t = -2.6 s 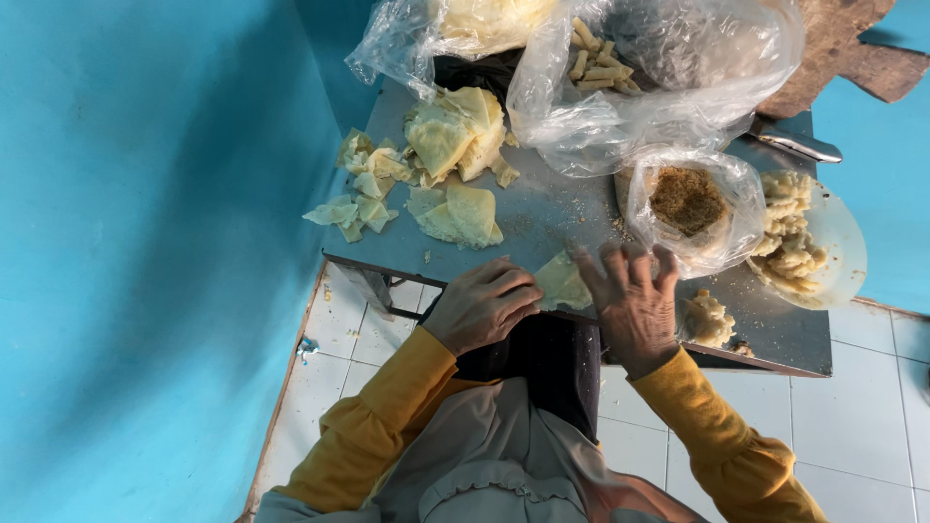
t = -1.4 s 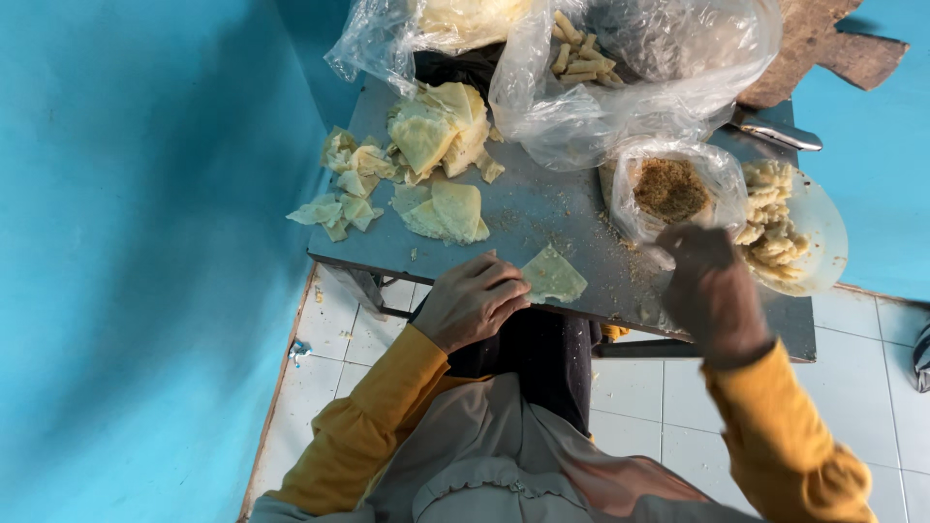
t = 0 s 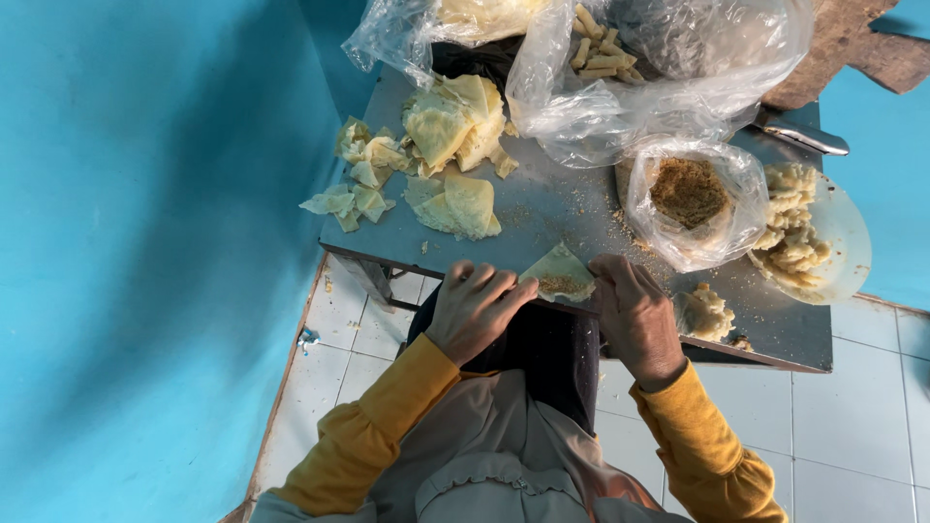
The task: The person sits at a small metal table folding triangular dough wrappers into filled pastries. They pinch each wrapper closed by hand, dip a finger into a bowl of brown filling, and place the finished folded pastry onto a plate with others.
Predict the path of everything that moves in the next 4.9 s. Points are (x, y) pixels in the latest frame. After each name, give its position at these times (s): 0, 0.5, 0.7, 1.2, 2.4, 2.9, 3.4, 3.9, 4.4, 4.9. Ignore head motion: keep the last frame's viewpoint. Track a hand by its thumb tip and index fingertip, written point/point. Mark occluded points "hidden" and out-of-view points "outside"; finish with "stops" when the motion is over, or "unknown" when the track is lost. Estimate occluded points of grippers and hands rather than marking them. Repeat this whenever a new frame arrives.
left hand: (531, 295)/(531, 285) (400, 483)/(388, 479) (422, 471)/(411, 468) (442, 502)/(431, 498) (430, 456)/(422, 454) (475, 303)/(466, 280) (526, 280)/(526, 278) (534, 272)/(531, 271) (525, 277)/(528, 278) (523, 280)/(518, 281)
right hand: (597, 277)/(598, 267) (603, 286)/(603, 267) (610, 283)/(607, 269) (632, 271)/(628, 267) (611, 281)/(605, 270) (594, 274)/(595, 265) (595, 281)/(596, 245) stops

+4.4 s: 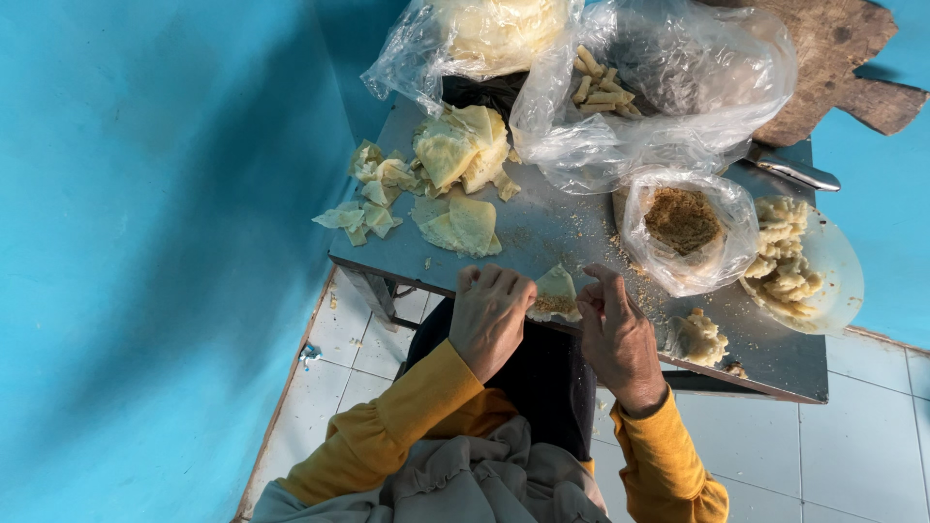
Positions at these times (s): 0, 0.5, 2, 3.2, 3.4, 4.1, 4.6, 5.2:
triangular dough wrapper: (554, 295) (555, 296) (557, 281) (565, 270) (561, 283) (605, 151) (622, 157) (622, 157)
triangular dough wrapper: hidden hidden hidden hidden hidden (473, 225) (504, 243) (556, 296)
left hand: (525, 298)/(527, 299) (523, 301)/(518, 301) (546, 311)/(546, 299) (541, 302)/(541, 286) (542, 318)/(536, 297) (445, 224)/(452, 196) (457, 229)/(460, 197) (537, 333)/(535, 314)
right hand: (584, 306)/(591, 271) (588, 305)/(594, 269) (568, 311)/(571, 276) (575, 292)/(579, 247) (574, 305)/(580, 264) (635, 177)/(656, 116) (529, 248)/(525, 196) (700, 358)/(684, 318)

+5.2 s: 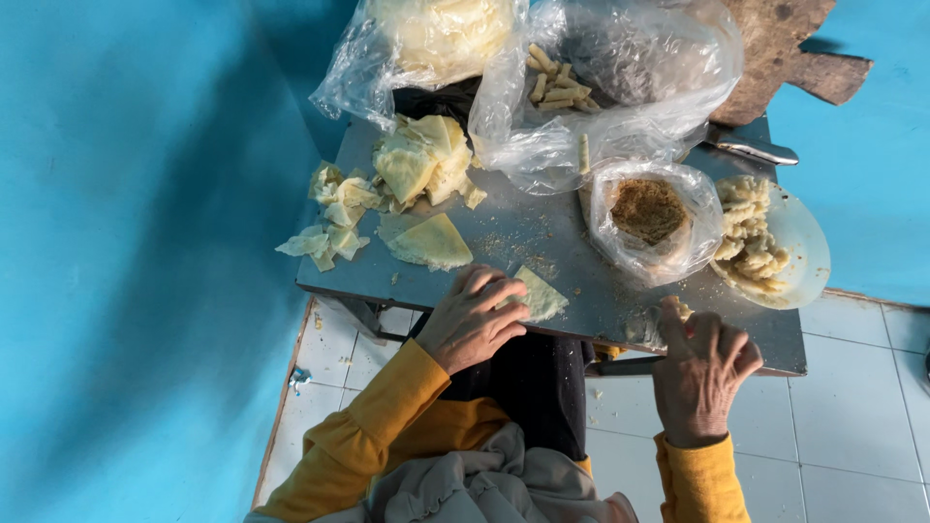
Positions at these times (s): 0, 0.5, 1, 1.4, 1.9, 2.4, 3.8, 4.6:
triangular dough wrapper: hidden hidden hidden hidden hidden (578, 248) (429, 234) (429, 234)
left hand: (523, 334)/(519, 315) (520, 327)/(522, 317) (519, 324)/(517, 316) (520, 313)/(521, 302) (520, 309)/(520, 300) (525, 322)/(521, 312) (517, 302)/(503, 287) (520, 304)/(510, 300)
right hand: (685, 340)/(665, 302) (614, 317)/(566, 289) (561, 315)/(540, 277) (549, 312)/(539, 288) (540, 299)/(541, 265) (606, 231)/(620, 215) (643, 198)/(651, 161) (581, 310)/(572, 284)

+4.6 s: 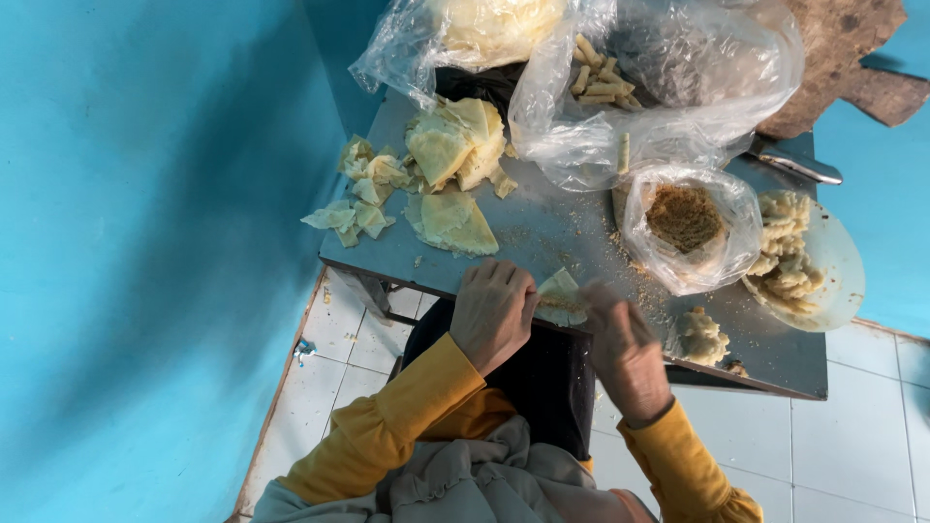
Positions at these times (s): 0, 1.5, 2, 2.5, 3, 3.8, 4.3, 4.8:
triangular dough wrapper: (559, 298) (565, 283) (566, 279) (563, 278) (561, 286) (634, 113) (631, 103) (631, 103)
triangular dough wrapper: (453, 221) (453, 221) (453, 221) (453, 221) (453, 221) (461, 223) (467, 211) (551, 289)
left hand: (535, 299)/(526, 295) (544, 308)/(551, 295) (546, 303)/(552, 289) (540, 301)/(544, 291) (539, 315)/(541, 296) (425, 210)/(433, 183) (424, 207)/(431, 186) (519, 282)/(525, 268)
right hand: (597, 312)/(591, 285) (569, 305)/(579, 253) (574, 303)/(577, 252) (575, 298)/(583, 255) (583, 305)/(585, 261) (610, 172)/(682, 105) (484, 197)/(503, 132) (560, 306)/(559, 262)

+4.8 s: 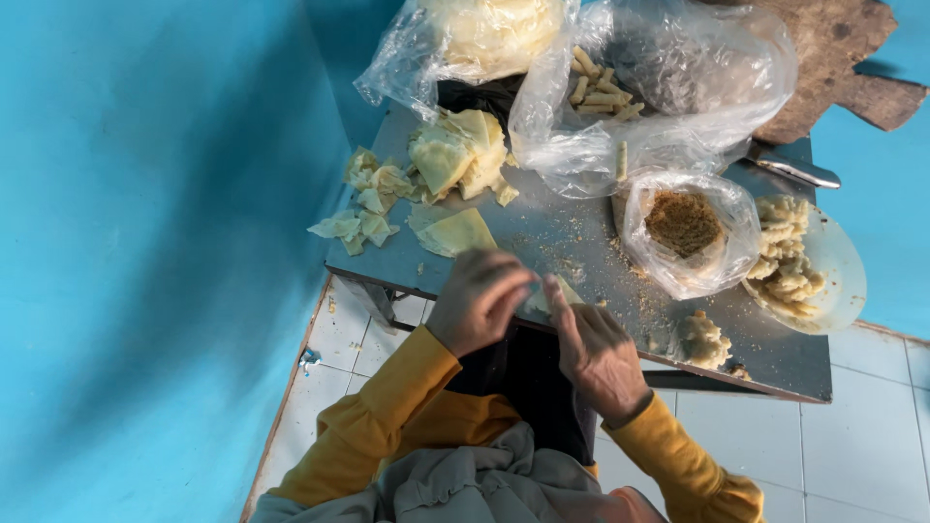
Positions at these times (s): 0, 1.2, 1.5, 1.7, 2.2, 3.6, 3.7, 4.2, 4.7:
triangular dough wrapper: (554, 295) (571, 317) (569, 316) (572, 316) (560, 313) (565, 309) (570, 316) stops
left hand: (522, 288)/(527, 274) (543, 333)/(546, 316) (545, 334)/(545, 320) (547, 332)/(547, 317) (546, 332)/(548, 318) (546, 331)/(544, 319) (545, 330)/(544, 319) (546, 331)/(545, 316) (548, 323)/(534, 311)
right hand: (563, 312)/(561, 268) (633, 334)/(591, 313) (602, 330)/(580, 281) (617, 328)/(578, 280) (589, 319)/(572, 300) (589, 333)/(564, 307) (604, 335)/(575, 327) (651, 198)/(659, 183) (687, 224)/(710, 205)

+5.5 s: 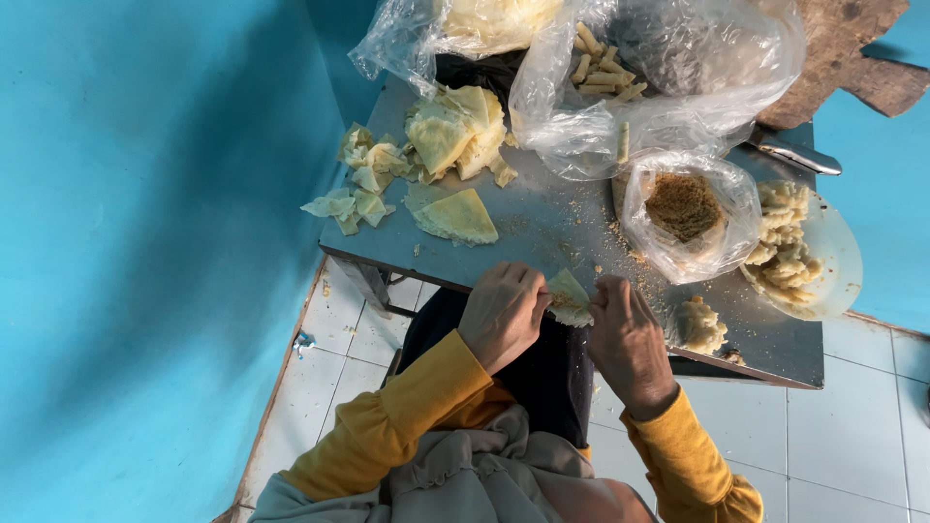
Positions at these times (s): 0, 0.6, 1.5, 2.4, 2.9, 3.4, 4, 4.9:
triangular dough wrapper: (568, 298) (571, 298) (572, 297) (570, 275) (565, 279) (568, 277) (563, 282) hidden
left hand: (545, 299)/(535, 295) (547, 315)/(557, 301) (561, 315)/(556, 305) (558, 301)/(557, 292) (554, 309)/(553, 299) (548, 302)/(553, 285) (548, 319)/(547, 296) (456, 210)/(463, 176)
right hand: (595, 302)/(600, 288) (603, 304)/(598, 275) (605, 312)/(597, 269) (570, 294)/(572, 239) (576, 303)/(584, 258) (575, 300)/(586, 254) (575, 298)/(577, 256) (606, 137)/(653, 45)

